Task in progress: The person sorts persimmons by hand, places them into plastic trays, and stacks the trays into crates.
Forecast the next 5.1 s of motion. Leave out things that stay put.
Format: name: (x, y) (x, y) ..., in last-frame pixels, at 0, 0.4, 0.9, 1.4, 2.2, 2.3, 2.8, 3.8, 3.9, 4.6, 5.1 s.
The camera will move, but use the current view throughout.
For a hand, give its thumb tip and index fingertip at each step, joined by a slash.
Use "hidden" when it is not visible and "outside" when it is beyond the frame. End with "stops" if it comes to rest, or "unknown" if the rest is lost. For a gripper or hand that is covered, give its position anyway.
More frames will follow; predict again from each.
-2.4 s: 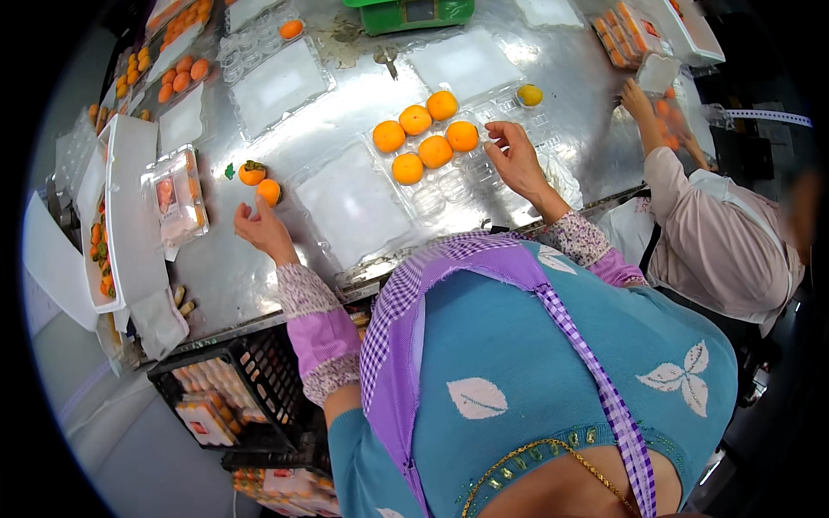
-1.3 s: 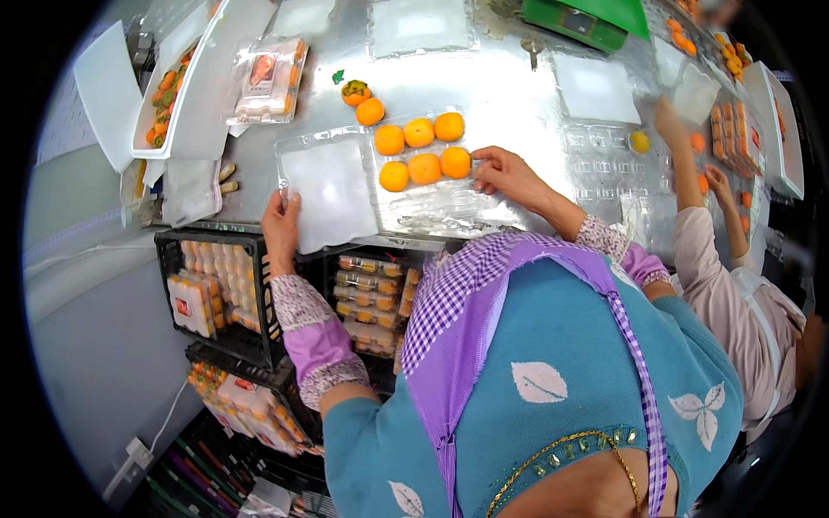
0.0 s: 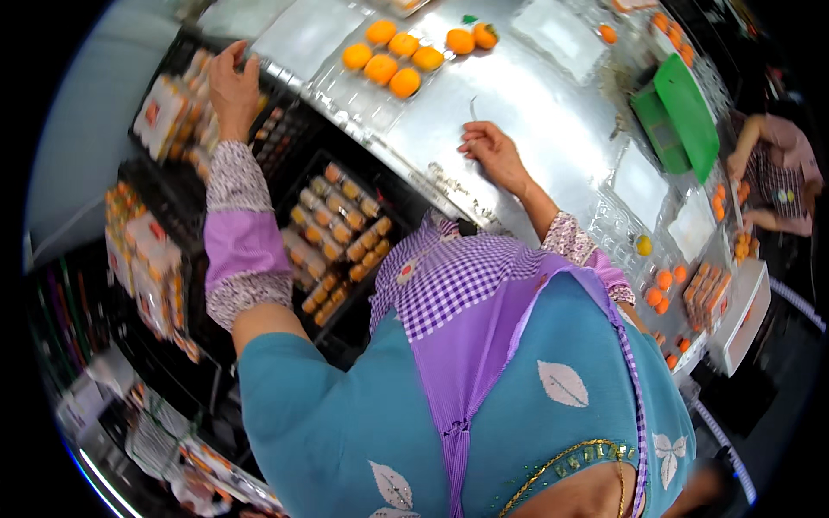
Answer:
clear nine-cell persimmon clamshell: hidden hidden (330, 286) (337, 284) (299, 264) (319, 239) (496, 175) (500, 167) stops
yellow-orange persimmon: hidden hidden hidden hidden (275, 285) (289, 259) (457, 163) (467, 151) stops
yellow-orange persimmon: hidden hidden hidden hidden (303, 266) (323, 241) (498, 175) (500, 167) stops
yellow-orange persimmon: hidden hidden hidden hidden (314, 289) (333, 266) (486, 204) (488, 194) stops
orange persimmon: hidden hidden hidden hidden (320, 221) (348, 194) (541, 156) stops
yellow-orange persimmon: hidden hidden hidden hidden (290, 241) (309, 212) (506, 143) (511, 139) stops
left hand: (255, 58)/(245, 48) (333, 276)/(324, 275) (333, 284)/(321, 272) (336, 283)/(330, 272) (266, 276)/(267, 261) (280, 252)/(284, 235) (467, 146)/(458, 134) (465, 115)/(458, 112) (466, 115)/(459, 112) (465, 113)/(456, 112) (477, 113)/(462, 108)
right hand: (470, 142)/(464, 130) (473, 139)/(467, 128) (454, 159)/(452, 140) (473, 156)/(465, 137) (458, 159)/(452, 143) (445, 171)/(443, 154) (550, 183)/(556, 173) (554, 159)/(548, 170) (554, 158)/(549, 169) (547, 162)/(552, 167) (542, 152)/(543, 168)

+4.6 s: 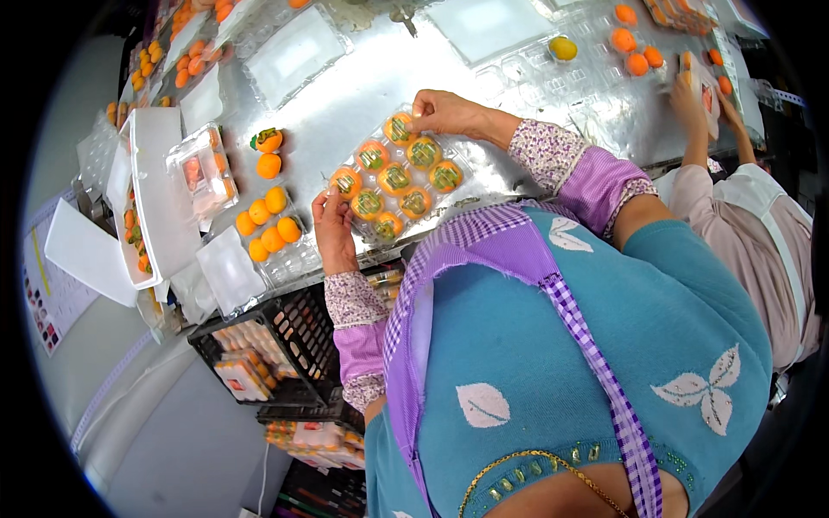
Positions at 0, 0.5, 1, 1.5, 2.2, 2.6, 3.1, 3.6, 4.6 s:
left hand: (332, 188)/(331, 190) (336, 178)/(330, 184) (329, 184)/(326, 181) (356, 210)/(341, 205) (382, 224)/(348, 212) (377, 225)/(347, 211) (373, 220)/(353, 205) (372, 220)/(352, 203) (363, 219)/(351, 201)
right hand: (407, 129)/(419, 120) (397, 127)/(422, 122) (413, 120)/(419, 114) (447, 159)/(458, 145) (443, 168)/(461, 149) (439, 166)/(456, 146) (438, 159)/(453, 141) (434, 161)/(452, 146) (425, 159)/(435, 127)

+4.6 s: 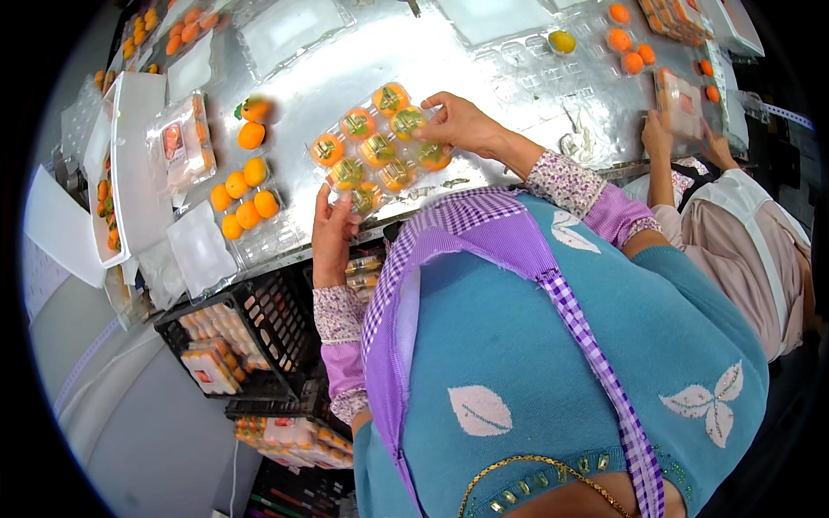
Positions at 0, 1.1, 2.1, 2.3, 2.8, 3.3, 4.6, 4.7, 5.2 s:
clear nine-cell persimmon clamshell: (378, 150) (396, 141) (397, 143) (401, 140) (376, 141) (353, 153) stops
yellow-orange persimmon: (346, 174) (367, 163) (370, 165) (368, 165) (339, 141) (338, 173) (315, 180) (313, 185) (341, 174)
yellow-orange persimmon: (378, 150) (400, 145) (401, 148) (405, 148) (376, 144) (354, 152) stops
yellow-orange persimmon: (396, 175) (413, 174) (415, 178) (417, 177) (370, 175) (381, 180) stops
orange persimmon: (390, 100) (417, 101) (416, 104) (423, 102) (417, 115) (347, 106) stops
yellow-orange persimmon: (358, 124) (382, 118) (384, 122) (387, 119) (378, 112) (325, 128) stops
left hand: (346, 193)/(334, 177) (328, 134)/(318, 124) (356, 163)/(332, 155) (360, 193)/(343, 180) (318, 175)/(311, 154) (301, 148)/(284, 139) (304, 189)/(306, 175) (298, 198)/(305, 177) (335, 183)/(325, 170)
right hand: (415, 134)/(427, 106) (428, 92)/(429, 78) (409, 97)/(403, 75) (424, 75)/(419, 58) (441, 84)/(435, 74) (454, 156)/(448, 141) (444, 164)/(437, 157) stops

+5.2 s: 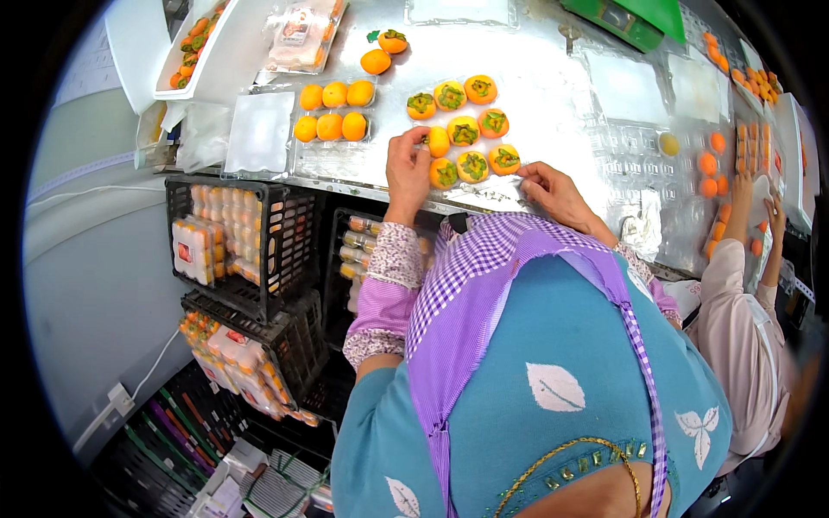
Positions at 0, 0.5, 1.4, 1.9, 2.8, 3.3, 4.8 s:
yellow-orange persimmon: (437, 141) (428, 131) (305, 159) stops
yellow-orange persimmon: (462, 131) (462, 131) (462, 131) (462, 131) (453, 145) (323, 164) (325, 160)
yellow-orange persimmon: (471, 166) (471, 166) (471, 166) (471, 166) (471, 166) (471, 166) (486, 200)
left hand: (425, 146)/(423, 131) (438, 136)/(411, 121) (294, 159)/(289, 156) (353, 136)/(334, 128) (466, 157)/(447, 126) (340, 160)/(310, 157) (471, 192)/(468, 170)
right hand: (524, 184)/(520, 175) (526, 183)/(521, 175) (527, 182)/(522, 175) (525, 183)/(520, 176) (524, 182)/(519, 175) (526, 180)/(522, 175) (489, 196)/(482, 187)

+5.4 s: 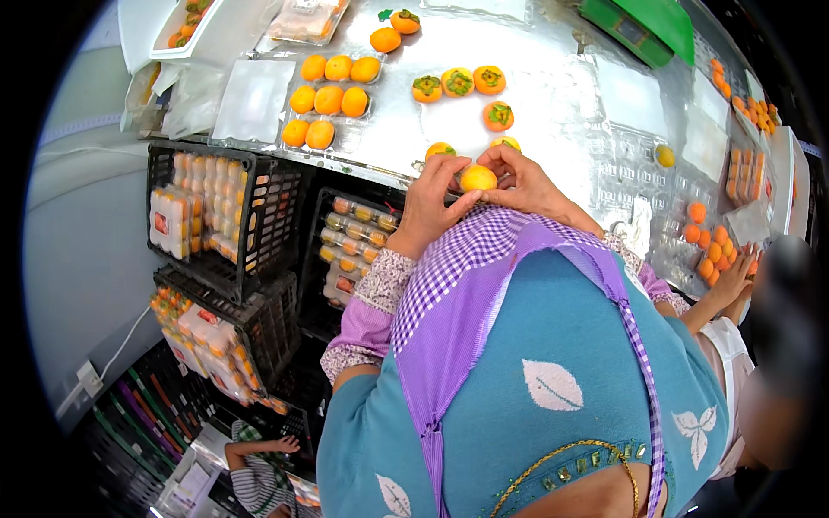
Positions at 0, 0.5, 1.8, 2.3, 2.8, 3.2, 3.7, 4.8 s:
yellow-orange persimmon: (320, 135) (320, 135) (320, 135) (319, 132) (309, 130) (433, 128) (526, 143) (532, 75)
yellow-orange persimmon: (478, 180) (442, 171) (345, 137) stops
left hand: (476, 190)/(469, 163) (450, 183)/(431, 150) (327, 145)/(308, 128) (321, 143)/(308, 120) (312, 138)/(298, 122) (405, 145)/(405, 110) (484, 141)/(491, 122) (441, 122)/(440, 109)
right hand: (482, 193)/(481, 168) (475, 184)/(460, 158) (491, 177)/(484, 166) (491, 177)/(482, 167) (489, 179)/(480, 169) (472, 161)/(457, 147) (510, 154)/(502, 132) (515, 87)/(535, 68)

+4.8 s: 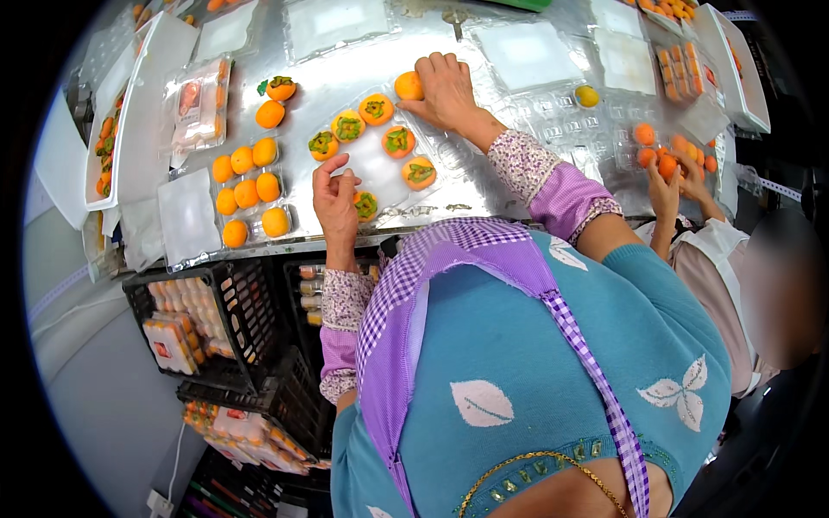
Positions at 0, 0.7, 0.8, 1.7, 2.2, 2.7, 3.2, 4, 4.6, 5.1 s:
orange persimmon: (376, 109) (367, 110) (370, 113) (427, 92) (440, 72) stops
yellow-orange persimmon: (347, 126) (347, 126) (347, 126) (347, 126) (347, 126) (345, 116) (381, 141) (238, 120) stops
orange persimmon with leafy calyx: (280, 88) (280, 88) (280, 88) (280, 88) (280, 88) (280, 88) (280, 88) (280, 88) (279, 87) (316, 102)
smooth orange persimmon: (269, 114) (269, 114) (269, 114) (269, 114) (269, 114) (269, 114) (269, 114) (269, 114) (295, 127) (322, 142)
left hand: (349, 171)/(345, 156) (353, 164)/(354, 151) (353, 160)/(357, 147) (383, 155)/(370, 135) (349, 150)/(333, 128) (332, 122)/(343, 109) (365, 149)/(383, 130) (239, 117)/(225, 123) (289, 93)/(268, 76) (290, 103)/(335, 96)
right hand: (408, 100)/(418, 71) (380, 127)/(369, 100) (383, 130)/(369, 105) (424, 115)/(422, 72) (443, 82)/(433, 53) (433, 108)/(428, 81) (396, 160)/(381, 118) (411, 158)/(401, 140) (426, 158)/(416, 139) (414, 145)/(406, 116)

